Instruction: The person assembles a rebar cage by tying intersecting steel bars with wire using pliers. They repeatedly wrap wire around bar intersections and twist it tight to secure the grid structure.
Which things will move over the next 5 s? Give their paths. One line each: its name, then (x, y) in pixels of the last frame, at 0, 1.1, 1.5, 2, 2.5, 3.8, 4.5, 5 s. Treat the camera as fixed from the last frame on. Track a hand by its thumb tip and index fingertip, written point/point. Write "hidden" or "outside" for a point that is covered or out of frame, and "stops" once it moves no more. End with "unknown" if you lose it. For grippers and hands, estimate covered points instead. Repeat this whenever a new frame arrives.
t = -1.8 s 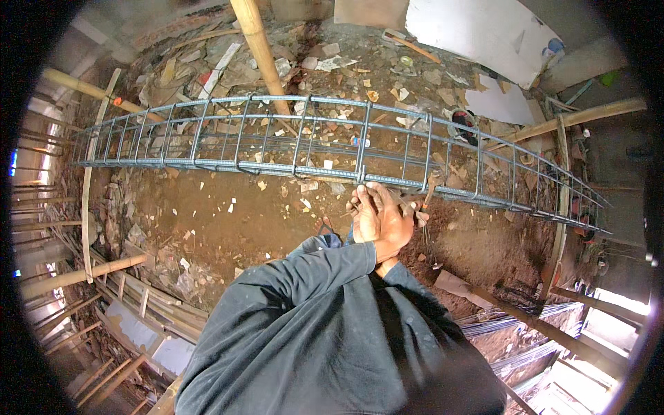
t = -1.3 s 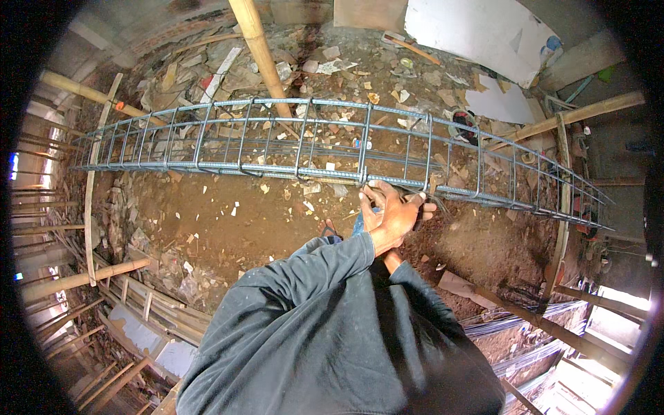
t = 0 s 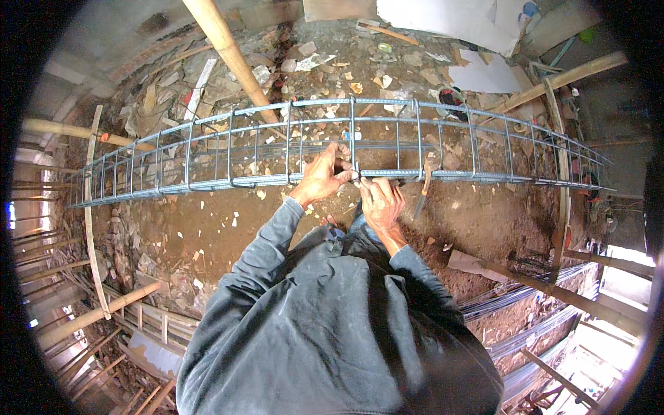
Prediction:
rusty pliers with dark handles: (424, 189) (440, 186) (508, 192) (381, 229) (375, 212) (386, 208) stops
right hand: (363, 187)/(365, 181) (435, 188)/(436, 188) (487, 181)/(503, 171) (372, 246)/(369, 229) (370, 232)/(361, 219) (382, 235)/(377, 226) (378, 225)/(371, 219) (380, 221)/(376, 220)

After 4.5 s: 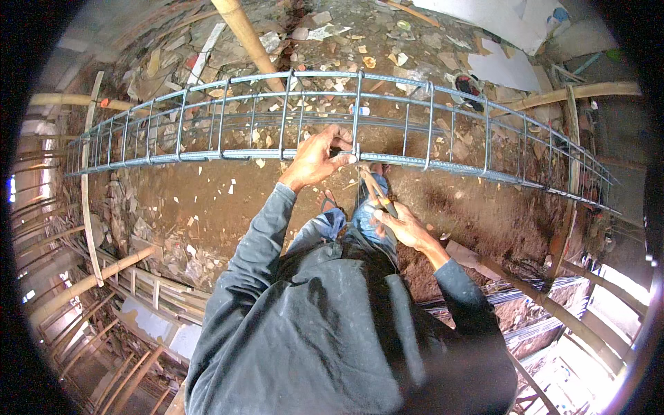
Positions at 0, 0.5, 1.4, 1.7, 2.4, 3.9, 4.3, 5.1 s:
rusty pliers with dark handles: (380, 195) (382, 195) (358, 198) (366, 197) (375, 200) (364, 193) (369, 202) (373, 204)
thin tie wire: (349, 156) (350, 157) (350, 173) (354, 171) (360, 173) (351, 171) (351, 171) (358, 170)
left hand: (354, 159)/(345, 141) (352, 159)/(345, 140) (369, 192)/(371, 189) (382, 198)/(389, 190) (382, 183)/(401, 181) (383, 181)/(381, 186) (378, 189)/(379, 192) (387, 195)/(403, 195)
right hand: (375, 211)/(369, 204) (378, 208)/(374, 205) (357, 207)/(354, 216) (367, 210)/(360, 209) (385, 202)/(372, 193) (371, 225)/(384, 200) (364, 228)/(362, 227) (370, 222)/(365, 225)

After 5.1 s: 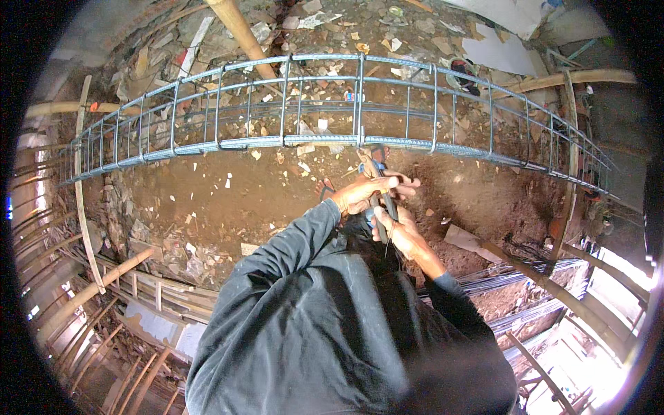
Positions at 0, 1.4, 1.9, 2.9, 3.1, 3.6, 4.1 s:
rusty pliers with dark handles: (379, 190) (378, 192) (367, 192) (386, 188) (414, 172) (432, 175) (463, 156)
thin tie wire: (362, 156) (360, 161) (357, 156) (380, 175) (406, 164) (413, 160) (444, 140)
left hand: (394, 180)/(408, 180) (397, 180)/(393, 186) (385, 179)/(371, 190) (412, 180)/(398, 181) (429, 172)/(418, 162) (426, 157)/(431, 153) (452, 128)/(453, 128)
right hand: (376, 208)/(371, 211) (375, 223)/(386, 206) (370, 237)/(366, 230) (378, 226)/(388, 201) (408, 206)/(405, 197) (422, 197)/(435, 178) (458, 181)/(451, 157)

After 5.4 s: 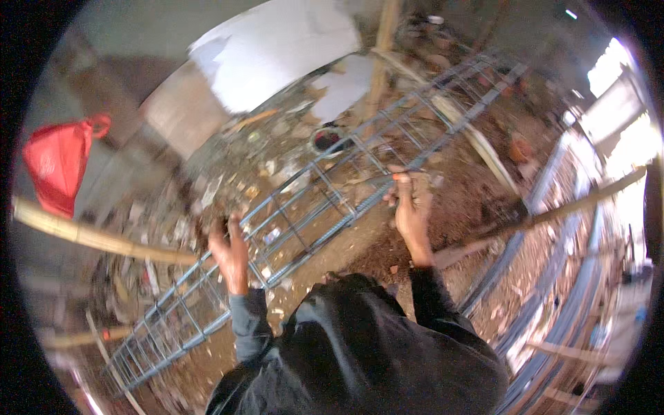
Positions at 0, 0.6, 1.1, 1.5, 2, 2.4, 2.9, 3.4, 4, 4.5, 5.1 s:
rusty pliers with dark handles: (394, 181) (380, 189) (382, 192) (380, 191) hidden hidden hidden (373, 202) (373, 202) (373, 202) (396, 185)
thin tie wire: (225, 224) (255, 244) (290, 222) (284, 225) (281, 227) (277, 235) (286, 233) (231, 256) (251, 276) (252, 265) (226, 280)
left hand: (231, 217)/(224, 218) (264, 235)/(259, 245) (291, 211)/(290, 218) (283, 213)/(284, 220) (283, 216)/(283, 226) (282, 222)/(284, 230) (288, 223)/(291, 233) (235, 245)/(228, 249) (256, 266)/(253, 269) (260, 259)/(256, 261) (228, 269)/(231, 276)
right hand: (401, 178)/(391, 173) (367, 194)/(370, 190) (364, 199)/(373, 196) (364, 198)/(371, 193) (358, 184)/(365, 171) (309, 182)/(325, 183) (315, 183)/(324, 177) (286, 203)/(288, 197) (249, 234)/(255, 223) (393, 214)/(405, 203) (419, 189)/(428, 187)

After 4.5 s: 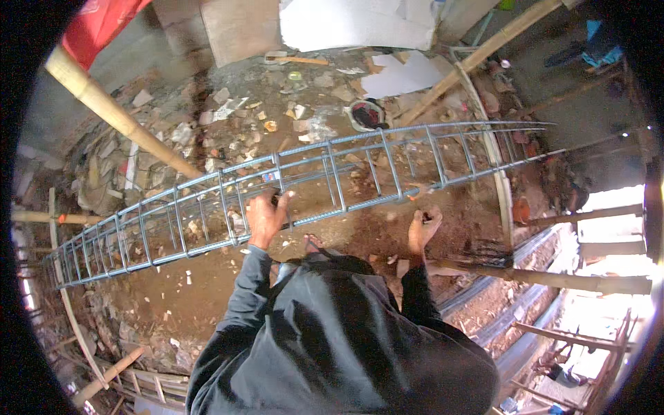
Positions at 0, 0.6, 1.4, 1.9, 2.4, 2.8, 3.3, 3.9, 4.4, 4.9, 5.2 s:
rusty pliers with dark handles: (418, 193) (444, 189) (308, 187) (306, 177) (299, 179) (300, 181) (305, 184) (402, 209) (379, 193) (366, 192) (361, 209)
thin tie wire: (276, 198) (246, 203) (283, 218) (290, 232) (290, 232) (290, 233) (290, 230) (289, 237) (269, 259) (264, 236) (265, 214)
left hand: (290, 196)/(280, 196) (256, 193)/(252, 201) (292, 214)/(284, 214) (298, 230)/(292, 234) (295, 230)/(291, 235) (297, 235)/(291, 233) (301, 234)/(292, 233) (301, 234)/(287, 231) (270, 261)/(271, 258) (263, 237)/(265, 229) (264, 217)/(265, 210)
right hand: (420, 210)/(433, 206) (455, 200)/(459, 202) (316, 193)/(304, 193) (304, 169)/(298, 170) (299, 179)/(298, 183) (298, 177)/(297, 181) (309, 187)/(307, 191) (395, 194)/(388, 185) (375, 192)/(372, 191) (356, 204)/(362, 195) (363, 190)/(362, 179)

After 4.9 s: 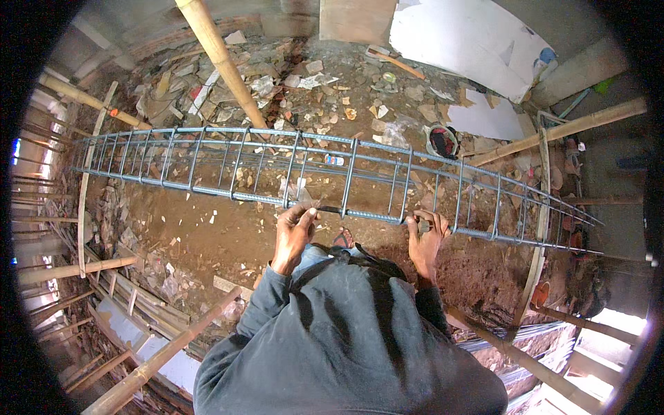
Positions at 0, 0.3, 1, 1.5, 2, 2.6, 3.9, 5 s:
rusty pliers with dark handles: (423, 213) (414, 225) stops
thin tie wire: (314, 211) (326, 191) (374, 185) (375, 175) (346, 177) (345, 183) (335, 149) (359, 146)
left hand: (313, 211)/(318, 205) (325, 194)/(327, 187) (356, 210)/(365, 216) (350, 210)/(361, 212) (333, 203)/(341, 206) (315, 220)/(326, 227) (337, 154)/(341, 155) (357, 155)/(352, 164)
right hand: (410, 219)/(418, 214) (426, 209)/(427, 199) (404, 126)/(388, 116) (399, 110)/(386, 103) (366, 116)/(358, 112) (379, 100)/(369, 96) (341, 138)/(335, 135) (363, 132)/(366, 130)

